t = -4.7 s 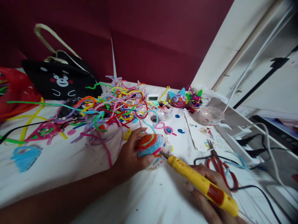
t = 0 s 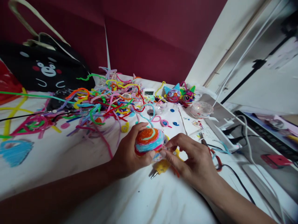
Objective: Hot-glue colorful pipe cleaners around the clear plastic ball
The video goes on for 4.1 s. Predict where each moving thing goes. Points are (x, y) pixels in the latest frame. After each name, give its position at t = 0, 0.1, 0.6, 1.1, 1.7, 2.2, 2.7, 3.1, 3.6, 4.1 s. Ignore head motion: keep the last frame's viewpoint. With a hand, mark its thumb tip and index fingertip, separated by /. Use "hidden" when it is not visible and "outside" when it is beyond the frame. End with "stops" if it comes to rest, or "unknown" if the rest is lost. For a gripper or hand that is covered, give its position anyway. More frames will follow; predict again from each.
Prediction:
clear plastic ball with pipe cleaner spiral: (150, 143) (151, 143) (151, 144) (152, 146) (151, 147) (151, 144) (151, 142) (152, 143) (158, 140) (154, 143)
left hand: (152, 150)/(148, 125) (152, 150)/(148, 125) (151, 153)/(149, 128) (152, 155)/(150, 127) (150, 155)/(150, 127) (151, 152)/(147, 124) (150, 154)/(148, 126) (153, 153)/(150, 128) (154, 154)/(154, 127) (157, 155)/(151, 128)
right hand: (165, 151)/(166, 151) (164, 150)/(166, 150) (163, 150)/(166, 154) (162, 153)/(166, 158) (164, 155)/(164, 158) (161, 151)/(170, 135) (162, 149)/(170, 133) (161, 147)/(170, 137) (171, 139)/(178, 132) (164, 148)/(174, 137)

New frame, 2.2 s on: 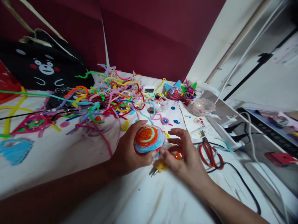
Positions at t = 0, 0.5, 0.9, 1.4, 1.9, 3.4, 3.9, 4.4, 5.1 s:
clear plastic ball with pipe cleaner spiral: (150, 142) (151, 141) (152, 142) (158, 139) (154, 141) (152, 143) (150, 139) stops
yellow hot glue gun: (168, 162) (168, 162) (168, 162) (168, 162) (168, 162) (168, 162) (168, 162) (168, 162) (172, 158)
left hand: (151, 150)/(147, 123) (150, 152)/(148, 124) (153, 152)/(150, 127) (154, 152)/(154, 125) (157, 153)/(151, 126) (154, 152)/(154, 130) (152, 147)/(150, 126) stops
right hand: (161, 149)/(170, 133) (161, 147)/(170, 131) (161, 146)/(170, 135) (172, 137)/(179, 130) (164, 147)/(175, 135) (165, 148)/(167, 136) (184, 140)/(179, 145) (194, 149)/(197, 161) (182, 167)/(180, 164)

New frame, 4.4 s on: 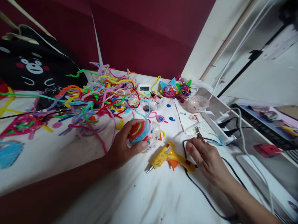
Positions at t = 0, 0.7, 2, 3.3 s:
yellow hot glue gun: (166, 154) (166, 154) (191, 145) (189, 159)
right hand: (187, 144)/(190, 156) (177, 163)/(175, 160) (182, 153)/(186, 146) (180, 160)/(175, 153)

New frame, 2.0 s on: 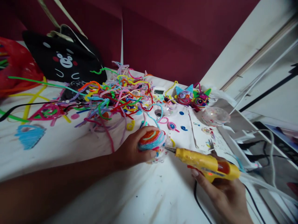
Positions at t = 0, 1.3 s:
yellow hot glue gun: (209, 166) (205, 182)
right hand: (195, 171)/(201, 164) (191, 179)/(187, 169)

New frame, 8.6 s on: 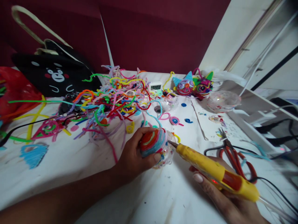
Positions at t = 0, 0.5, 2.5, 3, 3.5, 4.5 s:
yellow hot glue gun: hidden hidden (219, 183) (219, 188) (221, 180) (224, 179)

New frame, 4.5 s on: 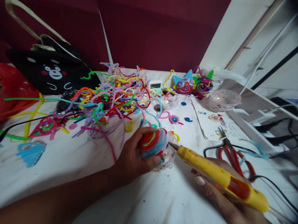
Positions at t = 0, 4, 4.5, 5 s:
yellow hot glue gun: (223, 178) (228, 178) stops

